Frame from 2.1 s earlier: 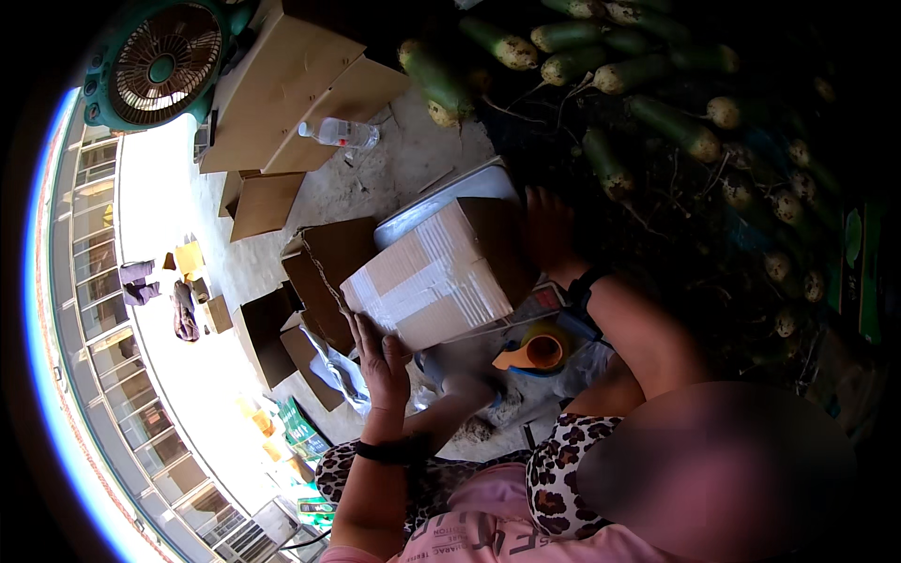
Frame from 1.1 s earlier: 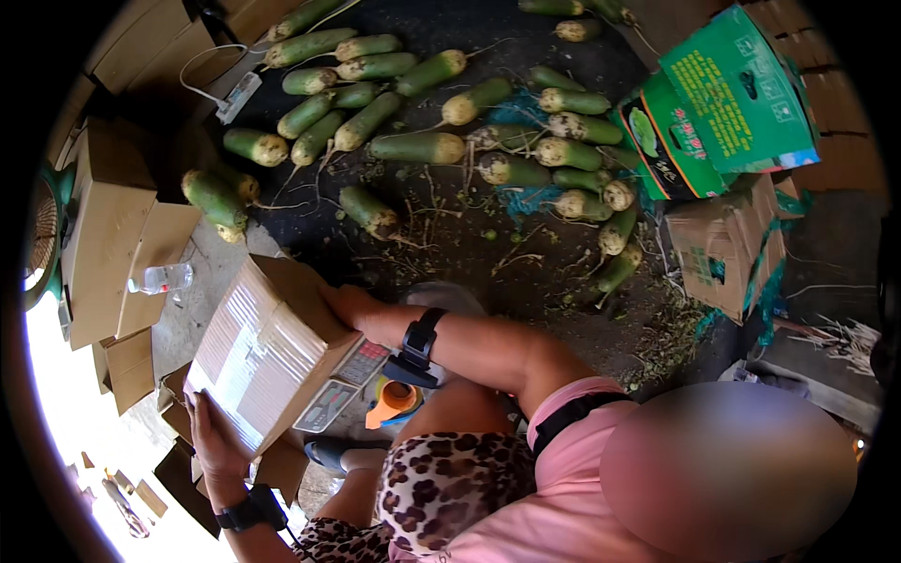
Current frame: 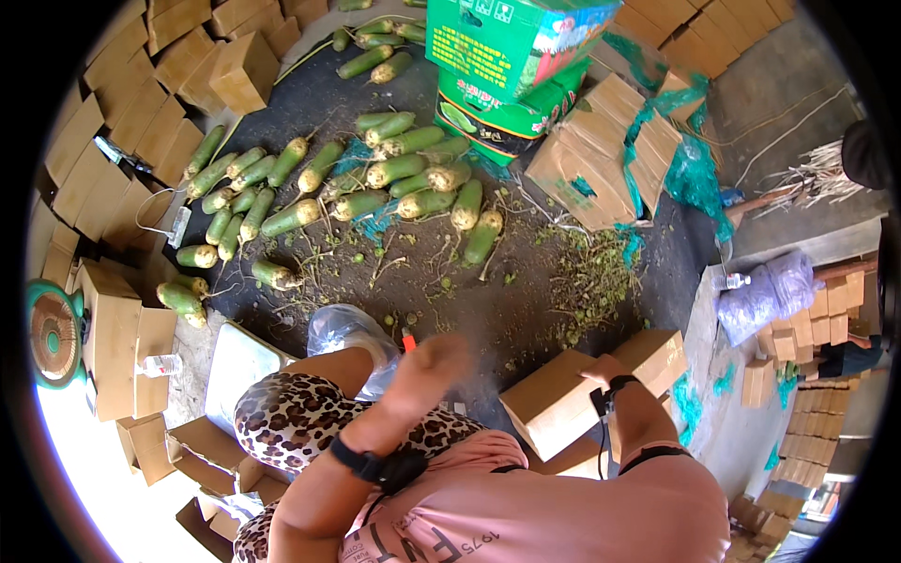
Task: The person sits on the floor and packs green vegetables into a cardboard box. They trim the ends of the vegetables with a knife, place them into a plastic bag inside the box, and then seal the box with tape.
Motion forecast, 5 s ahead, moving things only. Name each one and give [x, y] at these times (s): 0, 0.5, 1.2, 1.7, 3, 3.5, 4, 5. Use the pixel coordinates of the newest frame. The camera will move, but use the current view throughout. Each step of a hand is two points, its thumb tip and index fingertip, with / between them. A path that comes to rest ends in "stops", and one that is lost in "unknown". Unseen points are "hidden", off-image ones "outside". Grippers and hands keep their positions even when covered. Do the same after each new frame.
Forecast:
open cardboard box: hidden hidden outside outside outside outside outside [215, 387]
left hand: [465, 357]/[465, 343] [157, 468]/[152, 455] [389, 515]/[402, 517] [409, 559]/outside [342, 561]/outside outside outside [283, 507]/[280, 501]
right hand: [578, 376]/[596, 366] [518, 431]/[520, 427] [419, 292]/[421, 297] [217, 283]/[210, 274] [254, 337]/[251, 323] [257, 370]/[248, 356] [230, 399]/[217, 388] [213, 360]/[223, 354]

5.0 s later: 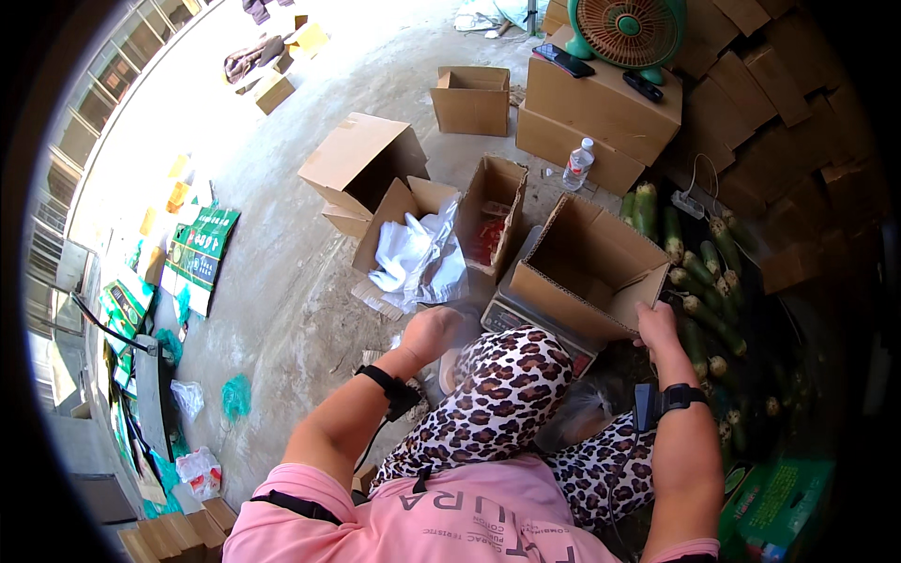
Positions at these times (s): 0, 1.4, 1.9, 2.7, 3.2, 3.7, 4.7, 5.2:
clear plastic bag: [429, 262] [470, 278] [576, 345] [704, 360] [671, 384] [619, 385] [521, 397] [538, 397]
left hand: [455, 325]/[458, 319] [435, 253]/[446, 229] [478, 225]/[474, 226] [610, 388]/[599, 334] [594, 354]/[619, 358] [525, 368]/[558, 390] [516, 358]/[528, 347] [524, 358]/[537, 342]
right hand: [638, 302]/[635, 308] [493, 310]/[493, 298] [667, 345]/[666, 338] [735, 338]/[730, 327] [765, 364]/[770, 365] [712, 340]/[696, 339] [575, 411]/[574, 381] [572, 386]/[577, 379]

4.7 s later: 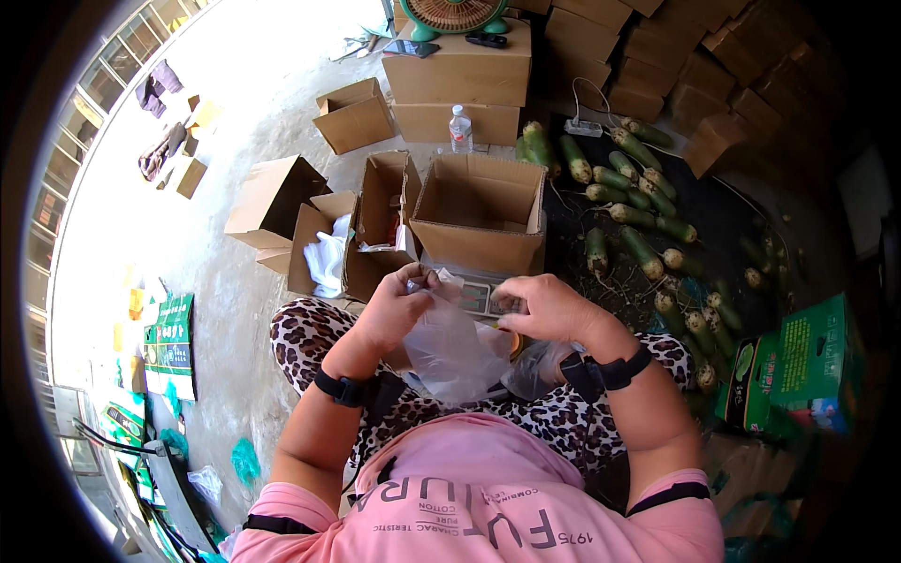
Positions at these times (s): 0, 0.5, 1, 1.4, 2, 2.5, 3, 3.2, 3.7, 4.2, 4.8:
clear plastic bag: [456, 341] [476, 338] [479, 316] [476, 313] [517, 275] [521, 303] [514, 247] [504, 222] [487, 221] [481, 228] [482, 212]
left hand: [430, 301]/[436, 286] [441, 301]/[448, 283] [483, 300]/[487, 306] [478, 300]/[480, 300] [403, 303]/[404, 303] [462, 255]/[469, 252] [453, 187]/[468, 177] [419, 167]/[427, 155] [404, 153]/[408, 144] [422, 152]/[419, 156] [420, 159]/[416, 168]
right hand: [507, 331]/[496, 305] [497, 310]/[503, 305] [488, 297]/[497, 303] [490, 308]/[509, 308] [632, 219]/[643, 228] [611, 244]/[620, 239] [544, 257]/[567, 215] [519, 193]/[531, 176] [477, 212]/[482, 209] [488, 238]/[490, 238] [568, 204]/[582, 185]

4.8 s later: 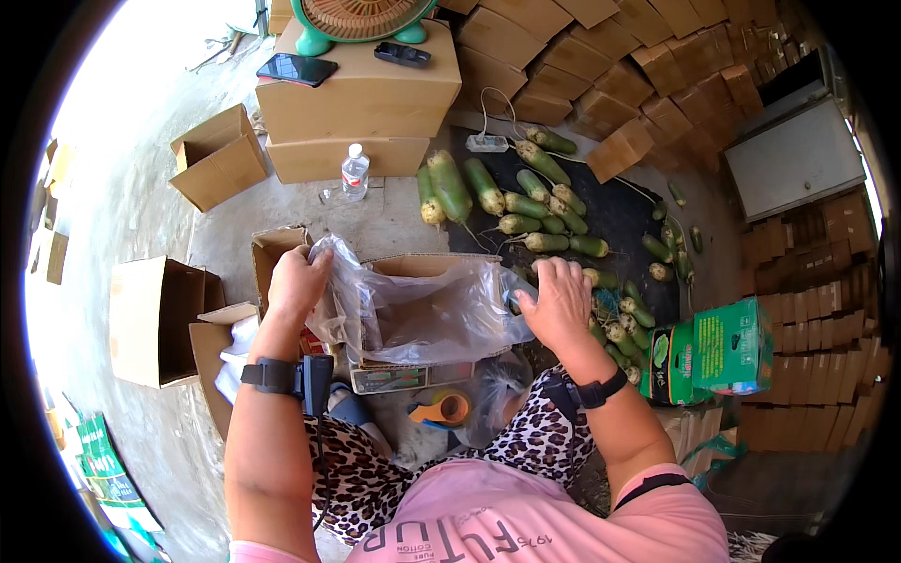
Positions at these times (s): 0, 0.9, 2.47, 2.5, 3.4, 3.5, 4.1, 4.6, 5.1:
long green radish: [558, 279] [558, 279] [558, 279] [558, 279] [558, 279] [558, 279] [558, 299] [557, 315] [565, 325]
left hand: [327, 250]/[319, 256] [318, 285]/[300, 280] [322, 316]/[310, 310] [334, 320]/[323, 318] [506, 403]/[500, 401] [510, 401]/[504, 399] [512, 395]/[507, 393] [550, 309]/[549, 316] [559, 318]/[558, 325]
right hand: [524, 297]/[536, 272] [496, 280]/[503, 275] [520, 355]/[521, 326] [541, 349]/[540, 321] [562, 339]/[569, 333] [567, 312]/[577, 300] [568, 315]/[554, 318] [567, 344]/[542, 338] [559, 356]/[552, 345]

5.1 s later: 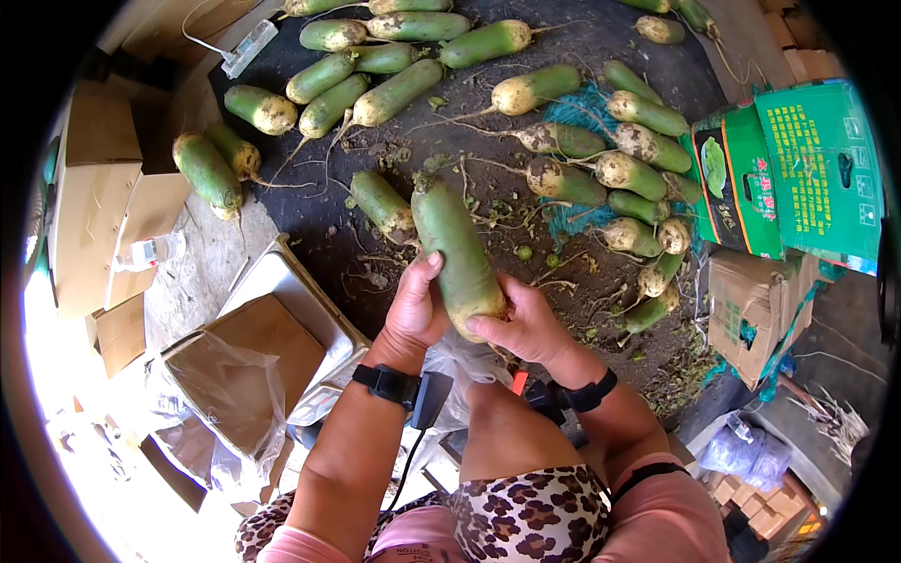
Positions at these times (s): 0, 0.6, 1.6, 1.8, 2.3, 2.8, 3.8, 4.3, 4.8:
long green radish: [458, 258] [455, 260] [434, 252] [451, 238] [469, 256] [436, 267] outside [211, 438] hidden
orange-handled knife: [520, 380] [520, 380] [628, 281] [524, 265] [538, 259] [578, 265] [507, 313] [486, 317] [490, 304]
left hand: [433, 253]/[467, 237] [420, 251]/[453, 229] [448, 251]/[430, 231] [480, 264]/[440, 230] [483, 282]/[445, 236] [466, 282]/[432, 240] outside/[156, 467] [226, 472]/[217, 413] [256, 402]/[257, 370]
right hand: [471, 321]/[472, 280] [489, 316]/[509, 259] [603, 293]/[606, 273] [540, 282]/[543, 252] [548, 277]/[553, 252] [556, 278]/[566, 268] [503, 316]/[511, 309] [491, 314]/[496, 308] [489, 313]/[504, 303]

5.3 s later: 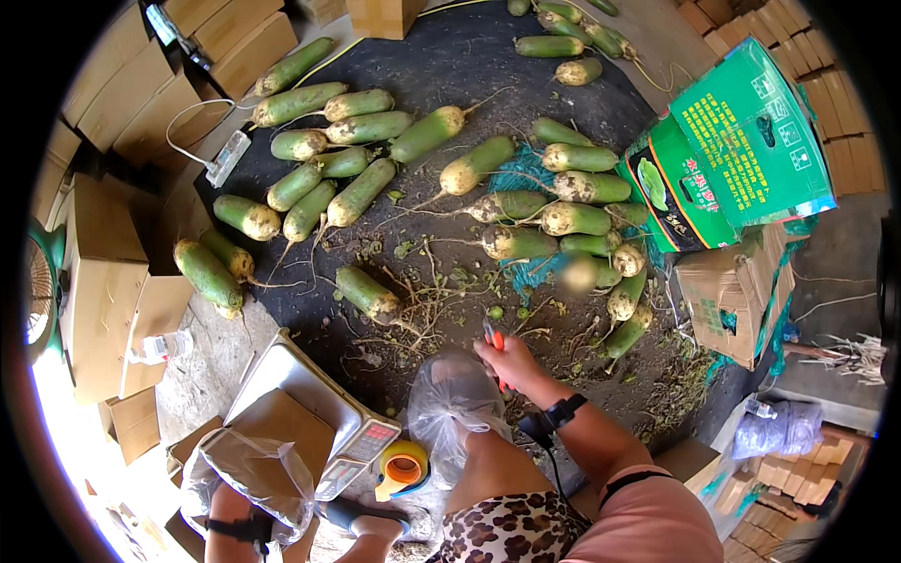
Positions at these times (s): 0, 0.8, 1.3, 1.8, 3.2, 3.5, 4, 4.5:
green radish with pale end: [477, 165] [480, 171] [445, 290] [414, 299] [266, 489] outside hidden hidden
orange-handled knife: [496, 339] [453, 233] [509, 342] [494, 318] [495, 354] [503, 352] [489, 371] [485, 379]
left hand: [265, 472]/[264, 462] [419, 466]/[414, 464] [395, 306]/[421, 296] [444, 322]/[408, 295] [258, 516]/[246, 419] outside/[173, 530] [269, 467]/[270, 451] [262, 469]/[265, 466]
right hand: [476, 346]/[483, 355] [449, 204]/[451, 210] [494, 359]/[486, 358] [492, 326]/[495, 308] [478, 361]/[486, 368] [485, 362]/[490, 364] [474, 377]/[485, 370] [473, 385]/[484, 375]

